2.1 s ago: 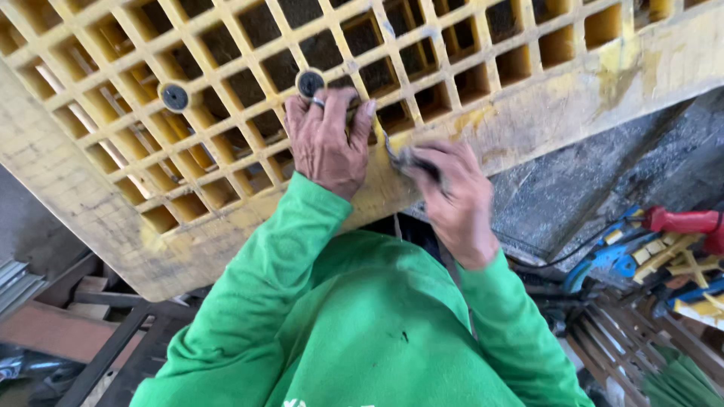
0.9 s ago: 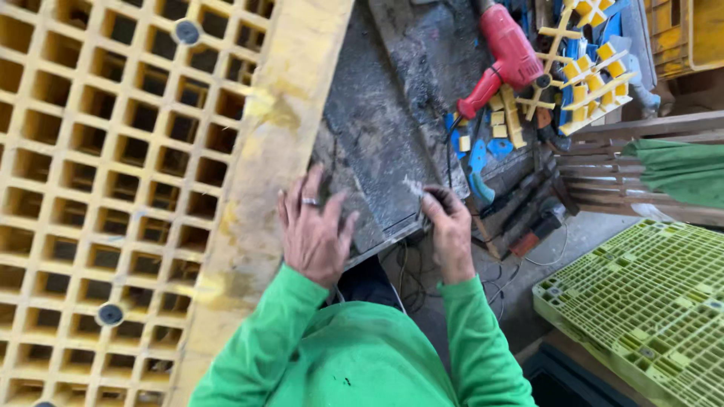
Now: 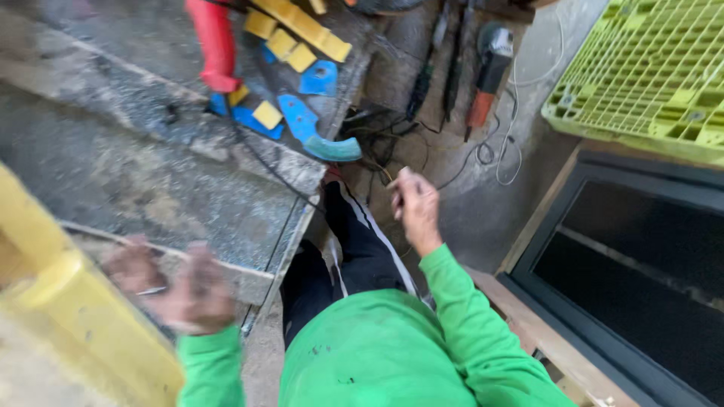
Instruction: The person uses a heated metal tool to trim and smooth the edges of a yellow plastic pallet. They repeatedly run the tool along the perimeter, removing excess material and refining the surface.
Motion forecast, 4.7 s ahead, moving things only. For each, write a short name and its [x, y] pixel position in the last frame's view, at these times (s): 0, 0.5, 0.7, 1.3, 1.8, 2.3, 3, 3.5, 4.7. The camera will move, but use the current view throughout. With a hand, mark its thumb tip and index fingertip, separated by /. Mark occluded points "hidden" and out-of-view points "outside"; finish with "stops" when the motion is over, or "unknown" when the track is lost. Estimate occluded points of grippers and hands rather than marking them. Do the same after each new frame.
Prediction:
soldering iron with green and black handle: [428, 66] [439, 104] [448, 104] [435, 202] [321, 293] [273, 314] [274, 300] [266, 319] [241, 289]
left hand: [204, 254]/[201, 241] [377, 283]/[370, 270] [353, 288]/[344, 274] [354, 293]/[348, 273] outside outside outside outside outside
right hand: [403, 174]/[390, 189] [426, 129]/[445, 132] [434, 130]/[448, 128] [432, 245]/[420, 225] outside outside outside outside outside

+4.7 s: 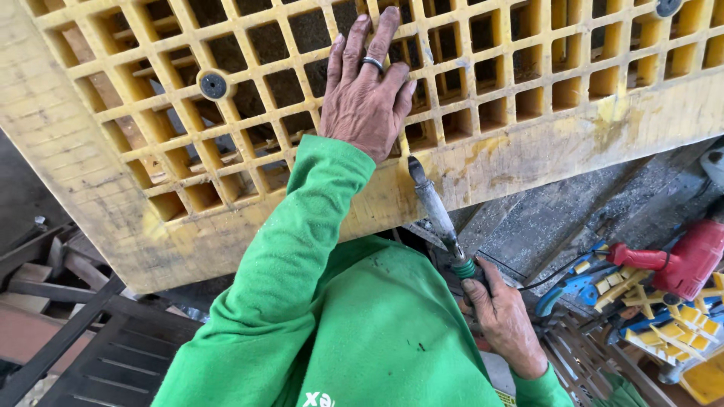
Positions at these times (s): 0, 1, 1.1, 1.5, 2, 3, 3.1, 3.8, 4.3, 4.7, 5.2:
left hand: [409, 84]/[399, 79] [406, 79]/[394, 71] [404, 79]/[394, 67] [402, 76]/[391, 64] [403, 73]/[396, 57] [400, 76]/[391, 59] [400, 76]/[390, 60] [394, 69]/[385, 57] [396, 67]/[384, 54] [450, 69]/[445, 32] [469, 56]/[439, 30]
right hand: [467, 282]/[473, 260] [465, 284]/[465, 267] [465, 282]/[468, 265] [463, 276]/[470, 258] [464, 286]/[467, 274] [475, 268]/[476, 253] [478, 266]/[480, 250] [473, 279]/[475, 262] [462, 269]/[462, 257] stops

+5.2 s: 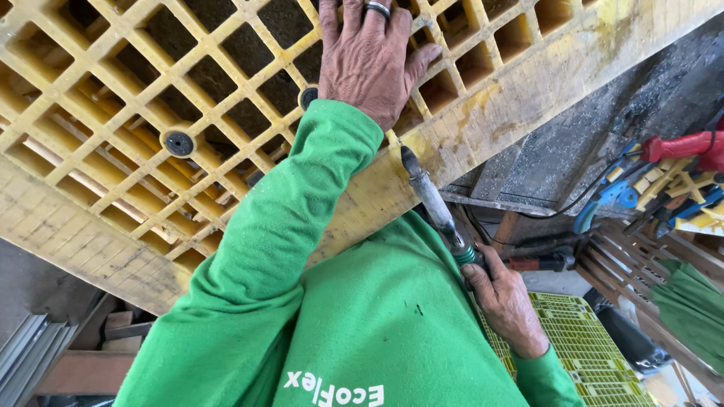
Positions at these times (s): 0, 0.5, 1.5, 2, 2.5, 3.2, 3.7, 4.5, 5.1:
soldering iron with green and black handle: [452, 236] [452, 242] [468, 228] [459, 224] [474, 215] [452, 231] [447, 232] [439, 226] [436, 222]
left hand: [437, 46]/[398, 19] [441, 43]/[398, 12] [441, 42]/[402, 12] [373, 61]/[352, 33] [404, 48]/[389, 37] [391, 54]/[374, 40] [361, 50]/[337, 36] [353, 54]/[334, 49] [366, 45]/[342, 38]
right hand: [468, 265]/[470, 248] [467, 274]/[468, 264] [486, 259]/[488, 240] [479, 255]/[484, 238] [491, 254]/[499, 238] [464, 267]/[462, 258] [461, 266]/[463, 254] [454, 259]/[462, 252] [452, 255]/[460, 247]

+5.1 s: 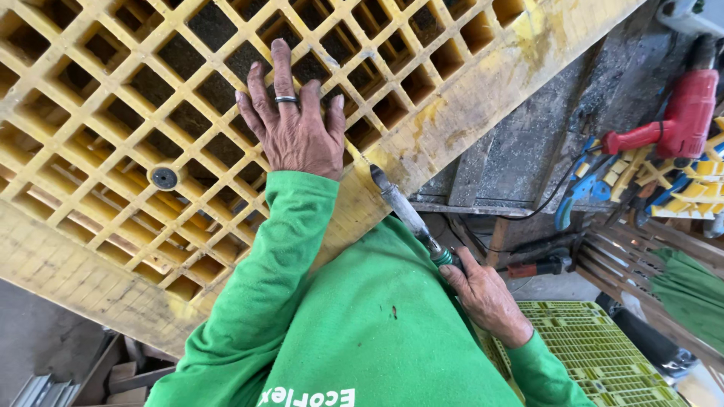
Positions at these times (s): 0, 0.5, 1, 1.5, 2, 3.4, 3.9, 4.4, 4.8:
soldering iron with green and black handle: [427, 239] [434, 228] [428, 211] [436, 207] [448, 207] [457, 214] [453, 211] [445, 209] [430, 208]
left hand: [339, 100]/[318, 97] [357, 83]/[334, 69] [325, 83]/[304, 75] [322, 74]/[301, 58] [334, 50]/[313, 37] [355, 74]/[333, 63] [364, 57]/[343, 47] [343, 50]/[320, 38] [334, 49]/[311, 35]
right hand: [444, 268]/[452, 258] [450, 274]/[444, 260] [455, 235]/[472, 234] [457, 243]/[461, 218] [467, 237]/[474, 215] [476, 247]/[484, 230] [470, 244]/[477, 224] [468, 248]/[452, 243] [450, 258]/[451, 217]

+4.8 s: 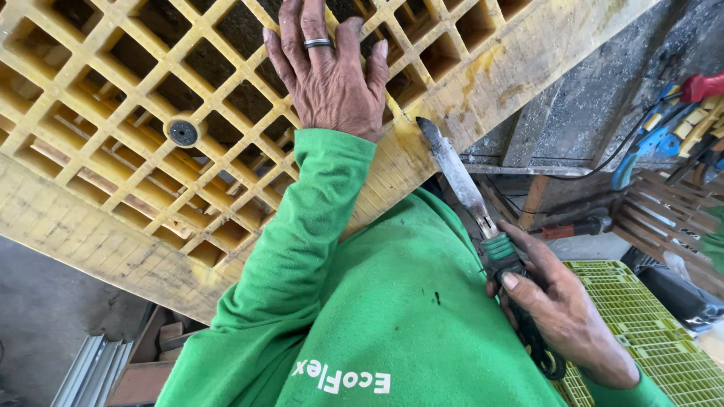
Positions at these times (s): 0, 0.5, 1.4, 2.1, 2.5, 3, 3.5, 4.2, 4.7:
soldering iron with green and black handle: [483, 220] [477, 212] [484, 202] [487, 204] [480, 202] [483, 197] [478, 217] [465, 209] [476, 202]
right hand: [508, 281]/[505, 229] [502, 267]/[498, 218] [511, 258]/[517, 197] [508, 258]/[518, 195] [498, 253]/[508, 191] [504, 244]/[508, 188] [503, 263]/[499, 218] [485, 253]/[488, 204] [494, 248]/[505, 195]

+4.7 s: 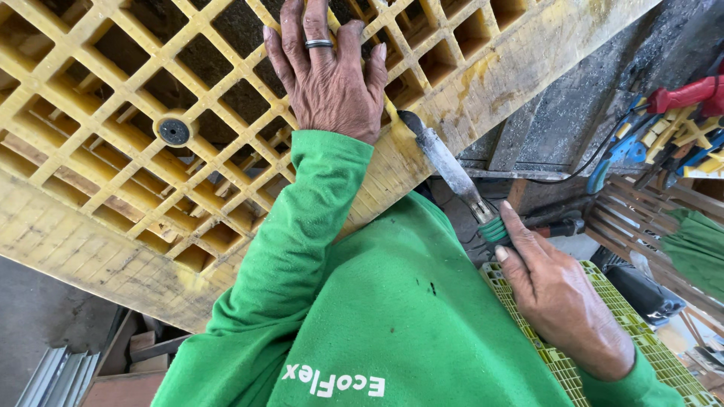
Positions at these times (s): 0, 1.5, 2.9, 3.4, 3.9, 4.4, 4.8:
soldering iron with green and black handle: [480, 208] [483, 206] [485, 201] [469, 201] [499, 201] [491, 201] [487, 187]
left hand: [377, 49]/[356, 32] [378, 45]/[356, 33] [389, 66]/[366, 49] [389, 54]/[368, 39] [365, 38]/[350, 25] [351, 2]/outside [346, 1]/outside
right hand: [499, 252]/[506, 201] [505, 249]/[511, 192] [514, 240]/[512, 196] [498, 251]/[492, 209] [520, 253]/[527, 209] [521, 252]/[523, 195] [519, 234]/[516, 181]

